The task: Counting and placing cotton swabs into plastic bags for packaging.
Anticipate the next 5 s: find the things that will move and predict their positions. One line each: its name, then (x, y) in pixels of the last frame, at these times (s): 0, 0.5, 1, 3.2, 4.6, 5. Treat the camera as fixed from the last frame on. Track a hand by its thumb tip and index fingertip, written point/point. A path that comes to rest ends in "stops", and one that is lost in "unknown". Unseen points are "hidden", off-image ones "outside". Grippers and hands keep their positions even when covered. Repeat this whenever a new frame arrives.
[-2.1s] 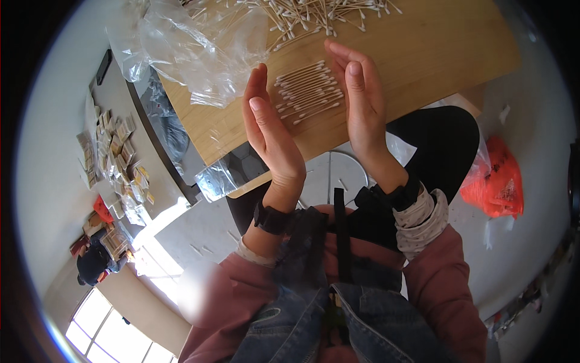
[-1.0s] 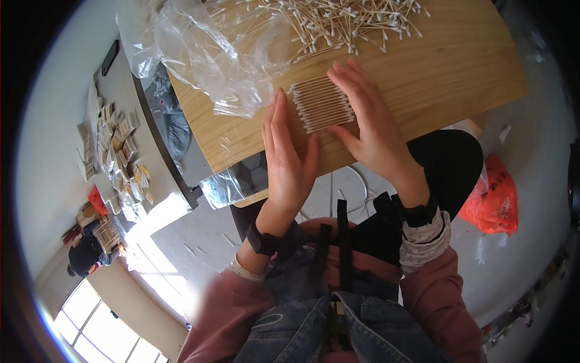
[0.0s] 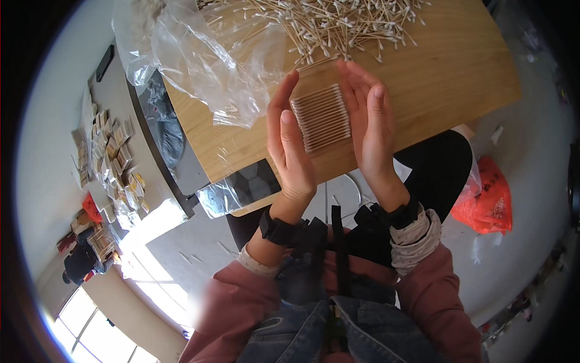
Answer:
left hand: (285, 112)/(287, 75) (352, 148)/(307, 94) (353, 148)/(308, 95) unknown
right hand: (377, 83)/(350, 62) (372, 122)/(363, 128) (364, 125)/(356, 132) (362, 100)/(350, 99) (355, 100)/(342, 95) (359, 101)/(338, 89)

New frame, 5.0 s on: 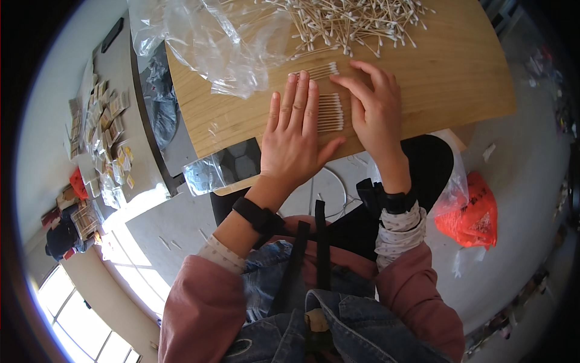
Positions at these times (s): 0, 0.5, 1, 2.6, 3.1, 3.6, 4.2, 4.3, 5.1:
row of cotton swabs: (316, 113) (316, 114) (316, 114) (316, 115) (316, 115) (308, 125) (291, 139) (278, 146) (251, 141)
right hand: (354, 94)/(335, 79) (361, 115)/(348, 123) (362, 112)/(348, 118) (366, 103)/(343, 102) (365, 101)/(344, 95) (325, 89)/(326, 65) (281, 116)/(276, 84) (269, 122)/(265, 91) (264, 119)/(254, 91)

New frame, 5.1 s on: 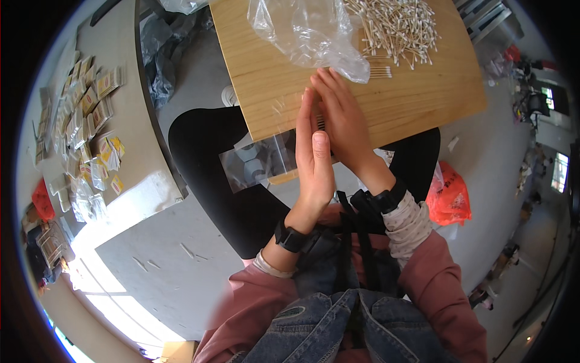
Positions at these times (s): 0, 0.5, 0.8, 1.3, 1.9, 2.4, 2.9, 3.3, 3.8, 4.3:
row of cotton swabs: (326, 123) (326, 130) (324, 131) (326, 130) (328, 128) (335, 125) (328, 123) (328, 123) (336, 123) (340, 123)
left hand: (298, 131)/(296, 93) (293, 135)/(290, 93) (292, 135)/(295, 90) (296, 126)/(295, 89) (309, 162)/(301, 110) (346, 145)/(326, 105) (354, 162)/(329, 108) (351, 156)/(328, 106) (307, 114)/(292, 80) (310, 110)/(301, 77)
right hand: (319, 106)/(316, 77) (315, 104)/(309, 76) (309, 107)/(305, 77) (322, 93)/(325, 64) (320, 101)/(320, 69) (384, 108)/(382, 89) (354, 137)/(354, 123) (349, 137)/(352, 124) (384, 117)/(373, 98) (384, 107)/(362, 86)

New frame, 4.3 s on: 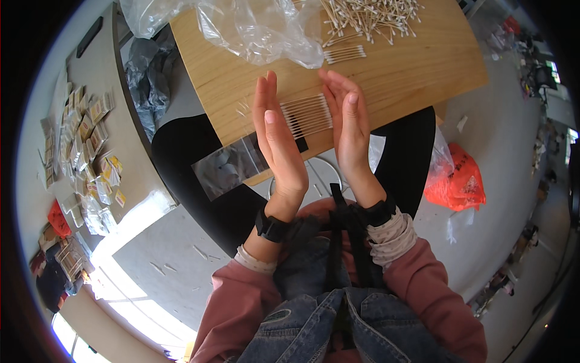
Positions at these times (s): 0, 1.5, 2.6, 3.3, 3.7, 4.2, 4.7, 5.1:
row of cotton swabs: (305, 116) (288, 136) (269, 148) (260, 150) (258, 151) (251, 153) stops
small clear plastic bag: (223, 170) (237, 161) (231, 165) (231, 166) (232, 166) (233, 164) (240, 157) (238, 158)
left hand: (265, 110)/(261, 76) (257, 170)/(239, 131) (258, 172)/(245, 138) (259, 169)/(244, 136) (258, 169)/(244, 136) (260, 168)/(243, 131) (239, 147)/(225, 140) (246, 151)/(229, 146)
right hand: (353, 91)/(329, 72) (280, 105)/(262, 78) (256, 123)/(238, 94) (247, 124)/(233, 94) (246, 122)/(235, 95) (238, 129)/(226, 100) (292, 130)/(281, 101) (279, 126)/(265, 98)

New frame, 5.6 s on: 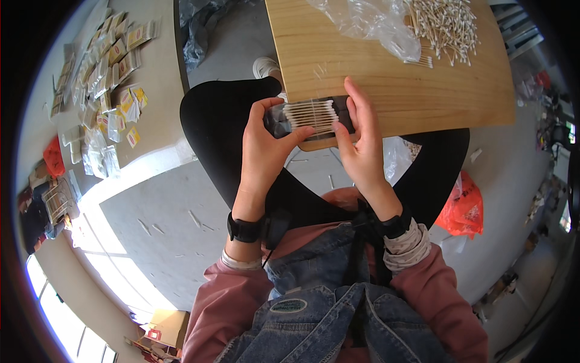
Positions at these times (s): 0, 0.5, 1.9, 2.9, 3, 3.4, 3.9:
small clear plastic bag: (293, 120) (289, 122) (284, 122) (286, 121) (284, 121) (282, 126) (282, 126)
left hand: (312, 129)/(281, 104) (301, 119)/(277, 103) (291, 108)/(286, 109) (272, 106)/(280, 105) (270, 107)/(279, 105) (236, 124)/(227, 108) (145, 131)/(130, 141)
right hand: (337, 120)/(348, 81) (354, 105)/(355, 78) (339, 92)/(334, 69) unknown

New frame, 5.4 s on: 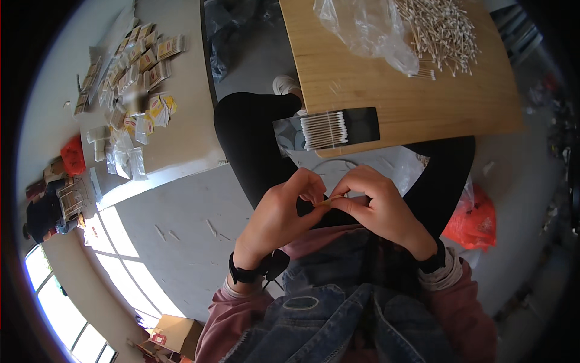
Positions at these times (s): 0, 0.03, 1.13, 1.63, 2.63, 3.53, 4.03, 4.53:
yellow paper label: (327, 201) (331, 199) (350, 122) (343, 123) (329, 129) (327, 130) stops
left hand: (322, 205)/(314, 187) (330, 205)/(323, 185) (321, 134)/(299, 115) (321, 131)/(302, 116) (319, 125)/(307, 121) (305, 124)/(298, 115) (305, 123)/(299, 116) (293, 117)/(300, 123)
right hand: (329, 201)/(329, 189) (335, 199)/(338, 189) (356, 118)/(362, 109) (347, 118)/(357, 112) (337, 124)/(343, 119) (352, 135)/(347, 124) (354, 135)/(348, 128) (364, 119)/(348, 92)

